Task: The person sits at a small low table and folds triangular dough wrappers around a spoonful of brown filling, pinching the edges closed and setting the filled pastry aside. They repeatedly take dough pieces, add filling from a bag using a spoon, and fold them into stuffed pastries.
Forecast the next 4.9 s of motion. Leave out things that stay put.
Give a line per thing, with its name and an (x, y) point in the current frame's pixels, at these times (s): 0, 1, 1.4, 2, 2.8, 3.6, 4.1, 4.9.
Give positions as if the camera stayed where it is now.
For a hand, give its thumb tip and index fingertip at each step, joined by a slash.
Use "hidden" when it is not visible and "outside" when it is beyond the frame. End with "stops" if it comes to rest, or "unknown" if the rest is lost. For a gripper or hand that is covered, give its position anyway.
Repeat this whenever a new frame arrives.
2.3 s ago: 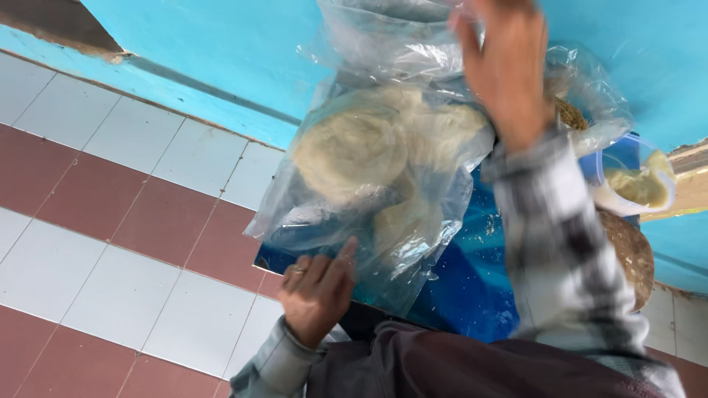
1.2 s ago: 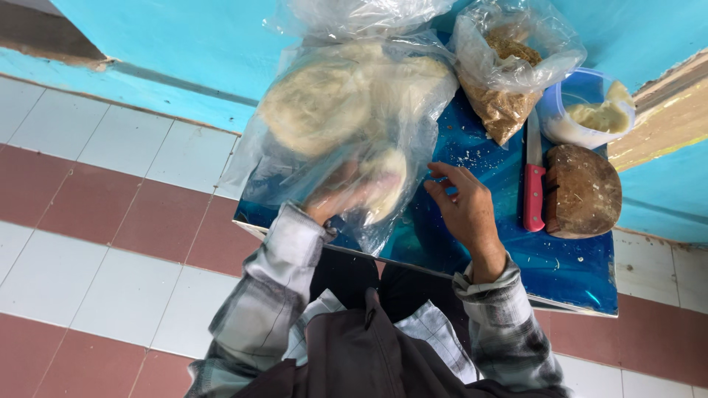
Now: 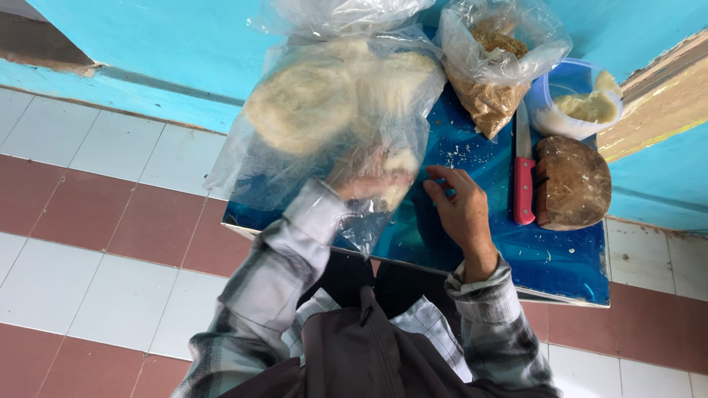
stack of triangular dough wrappers: (395, 177) (292, 246) (320, 240) (283, 248) (305, 224) (335, 263) (343, 233) (472, 163)
left hand: (404, 176)/(385, 139) (297, 245)/(327, 174) (323, 244)/(359, 165) (284, 254)/(328, 172) (303, 225)/(352, 148) (338, 268)/(368, 230) (348, 239)/(366, 174) (487, 185)/(498, 157)
right hand: (428, 183)/(431, 168) (345, 258)/(341, 237) (373, 258)/(368, 232) (377, 188)/(381, 162) (381, 185)/(378, 166) (427, 206)/(429, 192) (390, 162)/(394, 139) (590, 272)/(605, 257)

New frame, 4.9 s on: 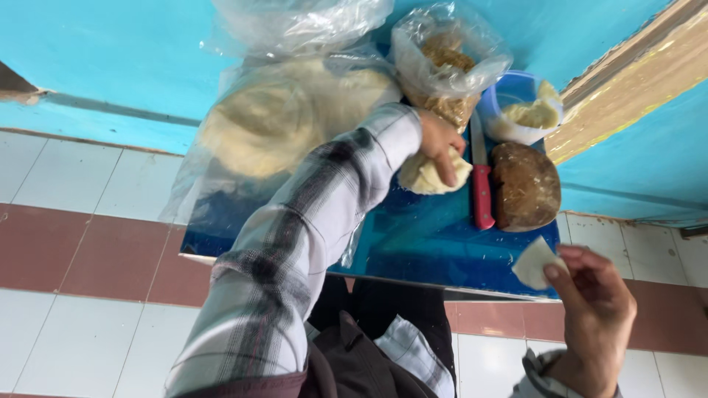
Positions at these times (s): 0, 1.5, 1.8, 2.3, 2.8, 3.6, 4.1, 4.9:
stack of triangular dough wrappers: (434, 171) (406, 212) (410, 205) (407, 216) (409, 160) stops
triangular dough wrapper: (538, 264) (470, 224) (451, 203) (472, 216) (423, 232) stops
left hand: (449, 192)/(457, 164) (421, 220)/(426, 180) (418, 233)/(393, 183) (411, 231)/(393, 190) (415, 152)/(397, 128) (407, 274)/(409, 252) (407, 271)/(405, 251) (405, 271)/(403, 254)
right hand: (550, 269)/(562, 253) (479, 223)/(474, 211) (471, 197)/(468, 188) (482, 208)/(480, 197) (427, 223)/(423, 209) (527, 146)/(544, 128) (506, 176)/(512, 161) (423, 272)/(430, 222)

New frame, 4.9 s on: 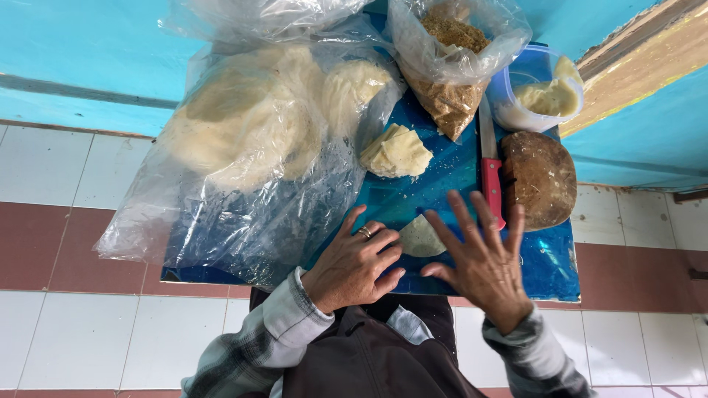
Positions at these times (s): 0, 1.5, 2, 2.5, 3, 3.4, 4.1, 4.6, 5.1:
small white plastic spoon: hidden hidden (466, 12) (490, 18) (495, 23) (498, 22) (434, 239) (429, 242) (443, 237)
left hand: (399, 275)/(396, 256) (399, 273)/(391, 257) (401, 274)/(392, 257) (399, 272)/(392, 255) (399, 272)/(391, 256) (399, 270)/(391, 256) (392, 249)/(387, 246) (389, 243)/(386, 240) (392, 243)/(385, 238)
right hand: (418, 274)/(425, 219) (464, 51)/(468, 23) (483, 6)/(476, 6) (522, 14)/(510, 11) (528, 19)/(517, 17) (532, 23)/(520, 18) (471, 240)/(463, 232) (464, 256)/(456, 248) (478, 251)/(468, 243)

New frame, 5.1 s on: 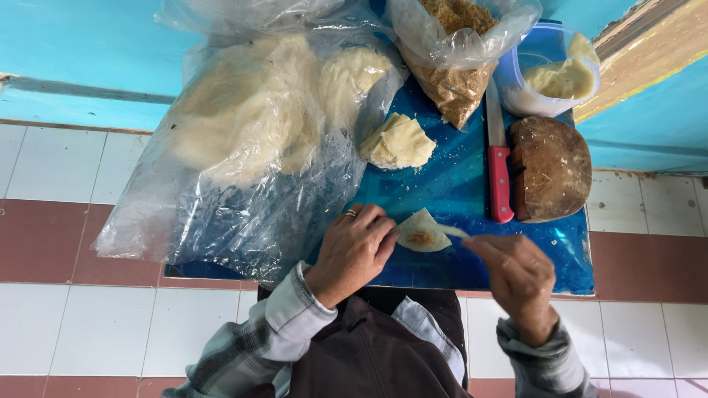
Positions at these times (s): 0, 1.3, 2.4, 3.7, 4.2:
small white plastic spoon: (449, 230) (459, 16) stops
left hand: (397, 236)/(389, 232) (403, 238)/(397, 236) (408, 249)/(424, 227) (416, 234)/(413, 227) (411, 231)/(415, 226)
right hand: (487, 244)/(477, 236) (444, 245)/(455, 236) (426, 259)/(431, 238) (426, 241)/(427, 230) (425, 235)/(431, 226)

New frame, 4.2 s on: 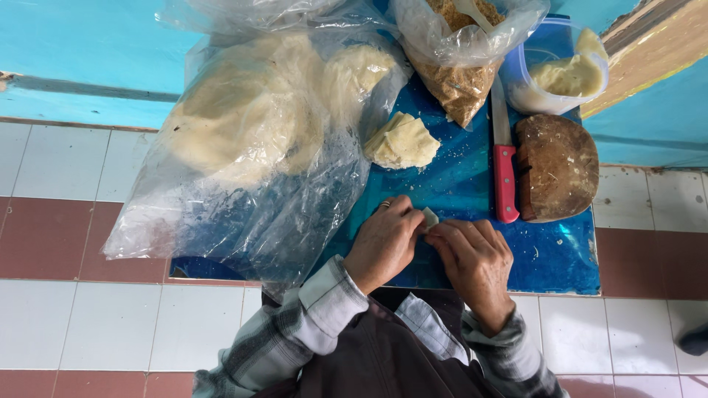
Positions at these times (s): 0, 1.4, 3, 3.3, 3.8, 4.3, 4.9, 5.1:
triangular dough wrapper: hidden hidden hidden hidden (448, 112) (441, 197) (433, 226) (433, 226)
small white plastic spoon: (473, 11) (473, 11) (473, 11) (473, 11) (473, 11) (473, 11) (473, 11) outside
left hand: (416, 230)/(421, 225) (420, 220)/(425, 210) (407, 204)/(410, 197) (400, 200)/(403, 185) (401, 199)/(405, 175) unknown
right hand: (431, 234)/(437, 225) (443, 214)/(437, 200) (428, 7)/outside (411, 153)/(414, 126) (469, 110)/(462, 107) (466, 215)/(453, 203) (521, 10)/outside outside

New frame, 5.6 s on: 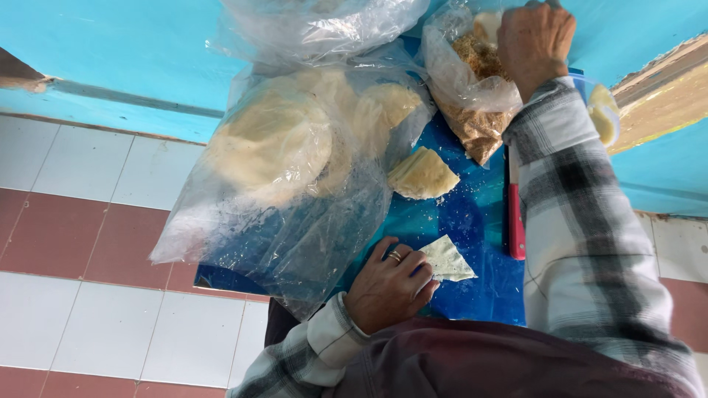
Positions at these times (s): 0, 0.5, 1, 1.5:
small white plastic spoon: (489, 25) (489, 61) (520, 54) (462, 252)
left hand: (435, 287)/(425, 275) (435, 286)/(427, 275) (429, 275)/(425, 267) (422, 269)/(420, 265)
right hand: (515, 27)/(516, 31) (504, 55)/(502, 52) (539, 54)/(536, 51) (481, 249)/(482, 240)

